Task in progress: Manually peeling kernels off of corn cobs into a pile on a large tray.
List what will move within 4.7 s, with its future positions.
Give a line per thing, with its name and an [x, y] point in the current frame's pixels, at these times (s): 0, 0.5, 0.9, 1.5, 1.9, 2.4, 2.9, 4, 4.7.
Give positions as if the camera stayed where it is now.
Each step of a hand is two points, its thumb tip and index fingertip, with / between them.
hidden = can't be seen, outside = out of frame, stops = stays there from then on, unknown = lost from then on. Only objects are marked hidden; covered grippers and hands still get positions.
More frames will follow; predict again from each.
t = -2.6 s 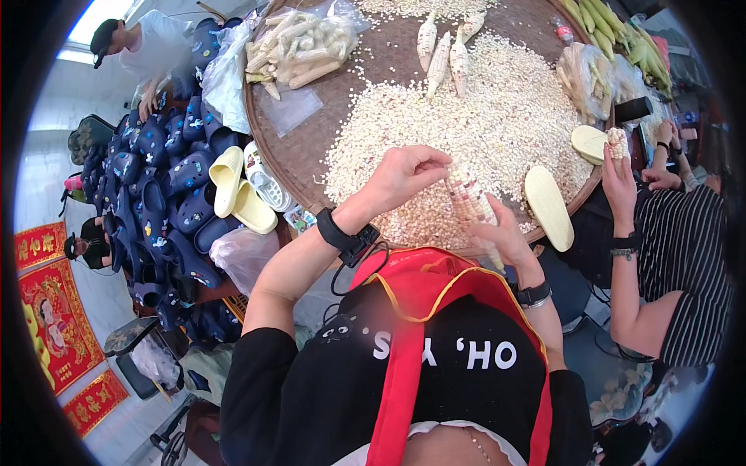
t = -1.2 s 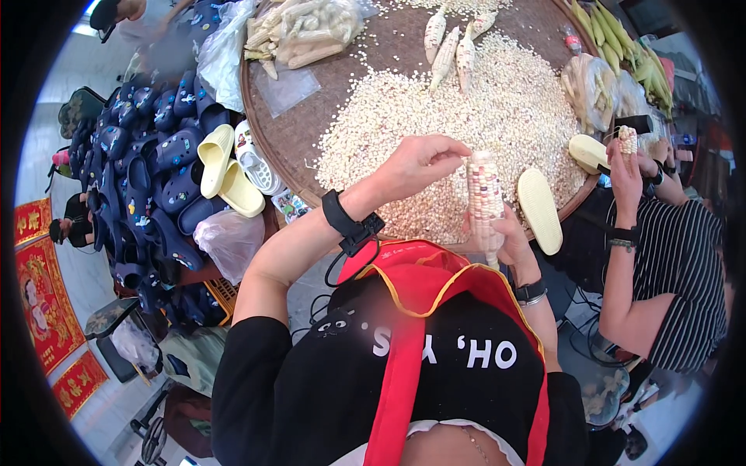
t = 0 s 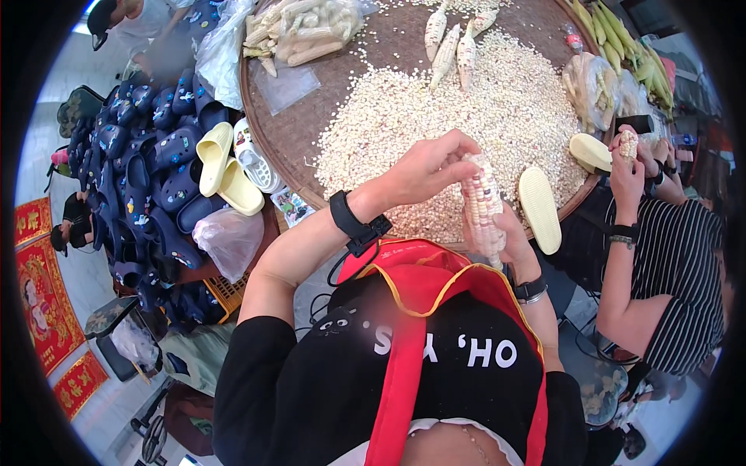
white corn cob with purple kernels: [481, 203] [481, 190] [476, 199] [466, 188] [468, 191] [466, 184] [468, 188] [470, 188] [464, 192]
left hand: [471, 170]/[474, 152] [461, 126]/[465, 122] [469, 151]/[478, 143] [450, 117]/[455, 132] [459, 145]/[469, 142] [438, 116]/[448, 109] [459, 133]/[463, 131] [464, 140]/[472, 134] [455, 134]/[459, 133]
right hand: [495, 212]/[467, 201] [499, 204]/[467, 192] [493, 198]/[466, 179] [477, 197]/[457, 175] [483, 189]/[456, 180] [487, 183]/[455, 178] [486, 173]/[452, 178] [493, 178]/[455, 179] [486, 178]/[448, 183]

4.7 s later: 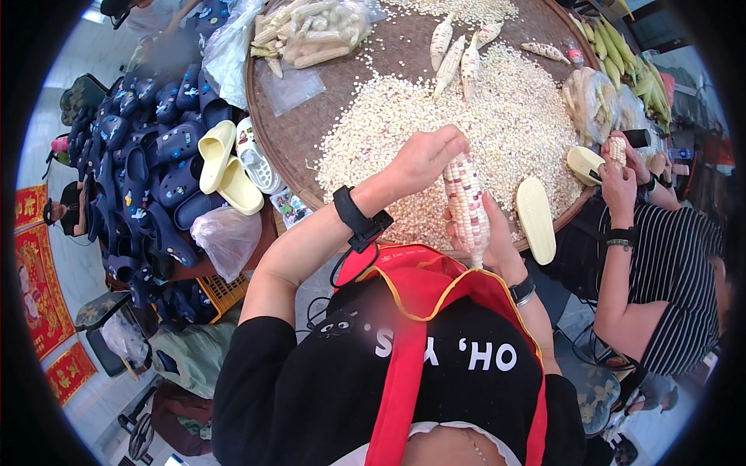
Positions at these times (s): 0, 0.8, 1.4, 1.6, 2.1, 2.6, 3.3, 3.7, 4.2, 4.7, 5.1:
white corn cob with purple kernels: [466, 203] [470, 200] [477, 198] [476, 200] [472, 204] [474, 201] [474, 190] [482, 199] [478, 203] [469, 202] [479, 200]
left hand: [460, 146]/[464, 145] [448, 181]/[461, 169] [453, 163]/[467, 150] [459, 174]/[470, 153] [452, 175]/[466, 166] [457, 171]/[468, 152] [460, 170]/[460, 144] [450, 155]/[460, 142] [460, 174]/[475, 153] [447, 163]/[461, 154] [459, 163]/[469, 148]
right hand: [488, 189]/[451, 193] [468, 210]/[468, 197] [491, 194]/[472, 190] [488, 196]/[467, 193] [478, 198]/[464, 195] [489, 192]/[465, 195] [469, 199]/[477, 184] [491, 199]/[477, 186] [492, 197]/[473, 192] [481, 201]/[467, 202] [501, 191]/[471, 191]

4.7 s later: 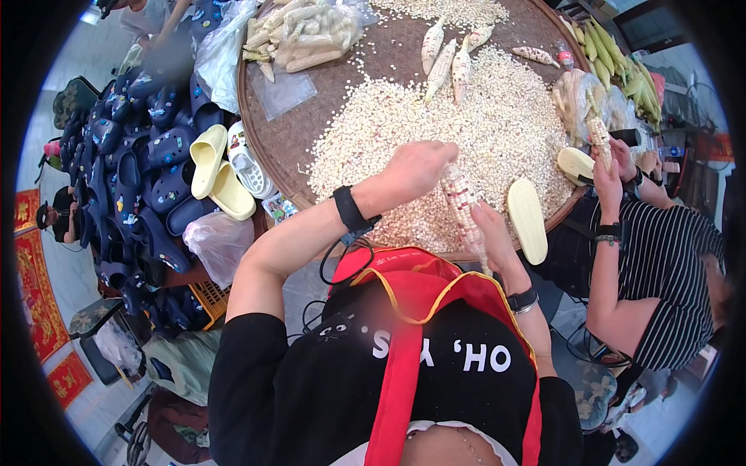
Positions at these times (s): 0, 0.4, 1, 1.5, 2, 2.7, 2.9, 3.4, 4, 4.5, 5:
white corn cob with purple kernels: [462, 205] [472, 202] [465, 207] [472, 205] [472, 204] [468, 202] [473, 203] [478, 208] [454, 182] [430, 176] [430, 174]
left hand: [440, 166]/[453, 157] [452, 166]/[462, 152] [445, 179]/[455, 169] [454, 164]/[462, 157] [449, 182]/[459, 164] [424, 158]/[440, 150] [449, 159]/[466, 151] [468, 198]/[484, 168] [444, 153]/[451, 148] [413, 162]/[432, 139] [428, 137]/[442, 121]
right hand: [474, 204]/[460, 204] [493, 193]/[463, 194] [471, 199]/[464, 193] [489, 195]/[466, 194] [472, 213]/[463, 198] [474, 203]/[460, 201] [489, 203]/[467, 188] [472, 214]/[468, 190] [459, 200]/[446, 184] [443, 196]/[434, 171] [432, 194]/[420, 157]

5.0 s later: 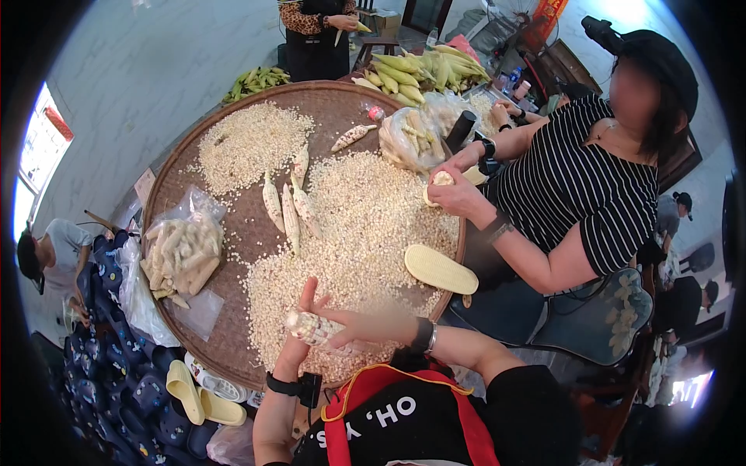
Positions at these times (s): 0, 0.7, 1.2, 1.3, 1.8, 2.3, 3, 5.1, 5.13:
white corn cob with purple kernels: [319, 331] [360, 303] [363, 317] [364, 331] [357, 329] [354, 325] [359, 317] stops
left hand: [303, 304]/[307, 278] [311, 302]/[310, 294] [329, 311]/[326, 291] [329, 313]/[328, 297] [323, 316]/[319, 294] [327, 329]/[326, 303] [308, 304]/[315, 291] [333, 321]/[335, 312] [332, 320]/[334, 312]
right hand: [328, 345]/[308, 322] [362, 312]/[346, 292] [358, 316]/[342, 306] [356, 321]/[344, 310] [350, 321]/[340, 302] [360, 334]/[344, 317] [358, 321]/[348, 311] [361, 335]/[352, 312] [360, 333]/[351, 312]

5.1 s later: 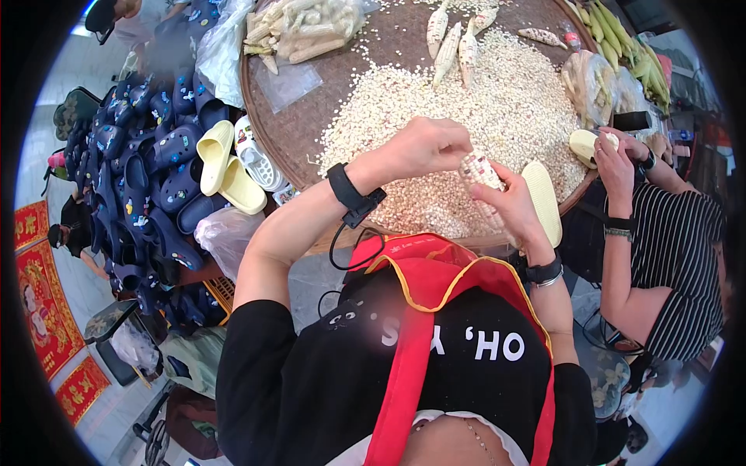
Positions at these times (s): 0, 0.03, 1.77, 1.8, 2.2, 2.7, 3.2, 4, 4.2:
white corn cob with purple kernels: [483, 182] [483, 182] [477, 158] [477, 156] [470, 153] [470, 161] [477, 156] [489, 151] [477, 151]
left hand: [457, 158]/[466, 151] [457, 156]/[465, 150] [450, 107]/[460, 109] [449, 107]/[459, 108] [449, 109]/[455, 110] [444, 119]/[452, 109] [455, 110]/[459, 107] [468, 119]/[473, 108] [455, 117]/[461, 111]
right hand: [469, 193]/[471, 166] [470, 191]/[471, 165] [475, 197]/[494, 160] [474, 196]/[495, 158] [466, 186]/[494, 147] [464, 189]/[491, 152] [472, 187]/[496, 152] [483, 180]/[511, 148] [470, 178]/[495, 148]

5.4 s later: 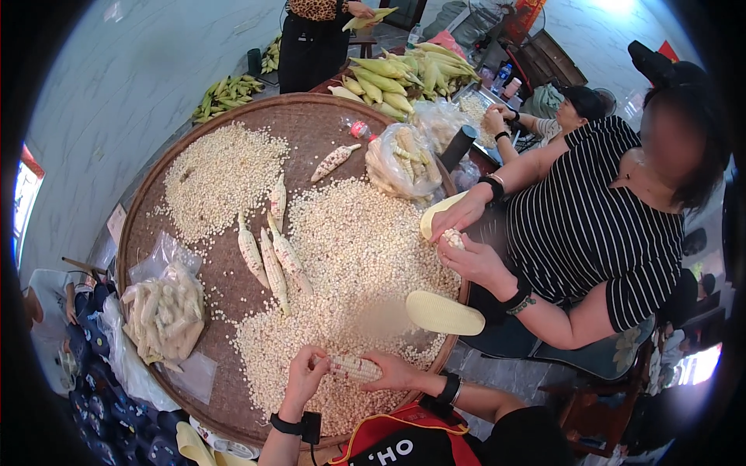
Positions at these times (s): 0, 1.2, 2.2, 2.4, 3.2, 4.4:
white corn cob with purple kernels: [356, 368] [362, 351] [367, 325] [367, 324] [368, 358] [355, 373]
left hand: [329, 361]/[325, 357] [326, 342]/[326, 334] [252, 366]/[258, 317] [245, 356]/[260, 303] [339, 341]/[335, 331] [323, 367]/[321, 355]
right hand: [363, 387]/[359, 358] [369, 377]/[368, 340] [370, 359]/[373, 328] [370, 354]/[371, 325] [374, 375]/[378, 342] [365, 394]/[361, 356]

